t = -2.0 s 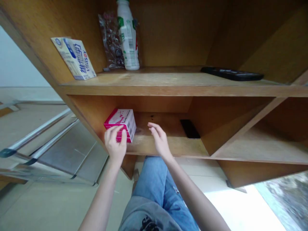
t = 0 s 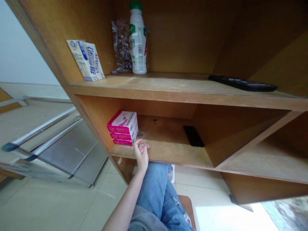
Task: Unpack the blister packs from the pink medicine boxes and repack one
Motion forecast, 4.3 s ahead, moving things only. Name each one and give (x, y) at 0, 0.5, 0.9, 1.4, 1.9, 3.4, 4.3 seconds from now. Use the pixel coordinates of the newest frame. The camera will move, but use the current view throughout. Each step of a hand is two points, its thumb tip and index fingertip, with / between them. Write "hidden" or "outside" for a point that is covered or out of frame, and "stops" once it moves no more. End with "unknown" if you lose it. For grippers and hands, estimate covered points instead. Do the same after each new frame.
pink and white medicine box: (122, 121) (122, 121) (122, 121) (122, 121) (127, 122) (159, 130) (160, 130)
left hand: (145, 143)/(142, 141) (147, 144)/(146, 144) (148, 144)/(148, 144) (124, 128)/(123, 123) (131, 132)/(125, 122) (156, 135)/(152, 127) (156, 137)/(155, 128)

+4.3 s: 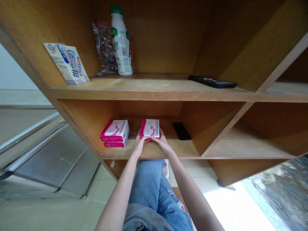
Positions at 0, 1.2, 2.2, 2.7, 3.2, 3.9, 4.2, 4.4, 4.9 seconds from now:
left hand: (148, 136)/(146, 128) (149, 141)/(145, 129) (148, 140)/(145, 128) (149, 139)/(144, 128) (148, 136)/(145, 130) (141, 132)/(144, 130) (139, 131)/(142, 130) (141, 132)/(142, 131) (145, 139)/(139, 127)
right hand: (152, 136)/(157, 125) (153, 140)/(159, 124) (153, 140)/(158, 124) (153, 140)/(157, 124) (152, 144)/(156, 125) (153, 134)/(157, 125) unknown

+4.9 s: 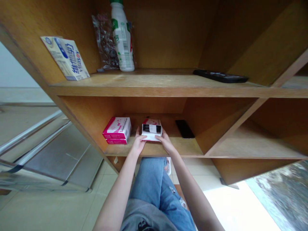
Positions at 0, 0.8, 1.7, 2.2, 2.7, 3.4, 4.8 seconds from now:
pink and white medicine box: (152, 127) (152, 125) (156, 118) (148, 116) (149, 127) (146, 123) (145, 124)
blister pack of brown vials: (152, 129) (153, 133) (158, 136) (159, 139) (172, 129) (163, 128) (162, 128)
folded white paper leaflet: (153, 128) (153, 133) (159, 135) (163, 142) (171, 133) (163, 130) (172, 131)
left hand: (147, 136)/(142, 124) (148, 128)/(147, 124) (153, 124)/(151, 120) (143, 119)/(144, 117) (147, 125)/(143, 122) (157, 136)/(153, 126) (154, 135)/(151, 126)
right hand: (155, 136)/(158, 124) (156, 142)/(156, 138) (160, 136)/(159, 132) (165, 143)/(162, 140) (173, 132)/(175, 132) (163, 129)/(165, 130) (171, 130)/(170, 128)

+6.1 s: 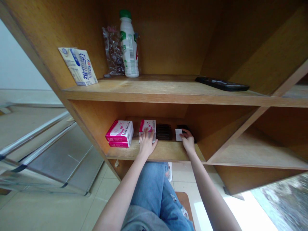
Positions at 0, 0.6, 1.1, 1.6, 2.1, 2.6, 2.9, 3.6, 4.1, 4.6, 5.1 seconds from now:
pink and white medicine box: (119, 131) (119, 131) (119, 131) (119, 131) (121, 131) (123, 132) (122, 132) (153, 126) (156, 128) stops
right hand: (181, 134)/(181, 130) (180, 133)/(180, 129) (182, 137)/(180, 132) (180, 138)/(179, 136) (144, 141)/(143, 136) (130, 136)/(133, 131) (131, 132)/(131, 133) (159, 133)/(161, 128) (162, 135)/(164, 129) (160, 135)/(163, 129) (159, 136)/(163, 128)

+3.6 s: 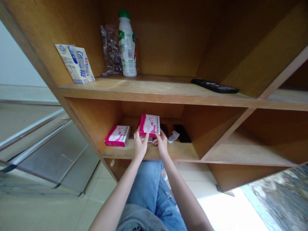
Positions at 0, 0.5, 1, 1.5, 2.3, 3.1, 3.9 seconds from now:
left hand: (147, 133)/(141, 126) (149, 135)/(144, 129) (148, 134)/(144, 128) (147, 135)/(144, 129) (147, 135)/(144, 131) (149, 135)/(146, 131) (149, 137)/(147, 128)

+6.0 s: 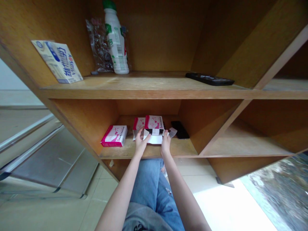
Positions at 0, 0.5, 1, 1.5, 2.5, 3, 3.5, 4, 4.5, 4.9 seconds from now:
pink and white medicine box: (154, 125) (155, 125) (154, 125) (154, 127) (148, 122) (148, 119) (148, 112) (140, 117) (141, 120) (140, 121)
blister pack of brown vials: (155, 132) (154, 132) (154, 132) (154, 133) (153, 133) (151, 134) (152, 134) (154, 134) (156, 132) (165, 144)
left hand: (150, 134)/(144, 127) (143, 133)/(145, 131) (142, 131)/(142, 132) (146, 126)/(148, 127) (144, 129)/(137, 126) (144, 129)/(136, 121) (143, 120)/(139, 115) (132, 116)/(132, 117) (132, 120)/(132, 117) (151, 140)/(152, 135)
right hand: (166, 131)/(161, 129) (168, 130)/(163, 130) (168, 130)/(162, 130) (169, 132)/(161, 134) (155, 135)/(152, 135) (154, 134)/(155, 135) (154, 134)/(152, 135) (160, 136)/(157, 136) (160, 135)/(159, 135) (167, 144)/(167, 144)

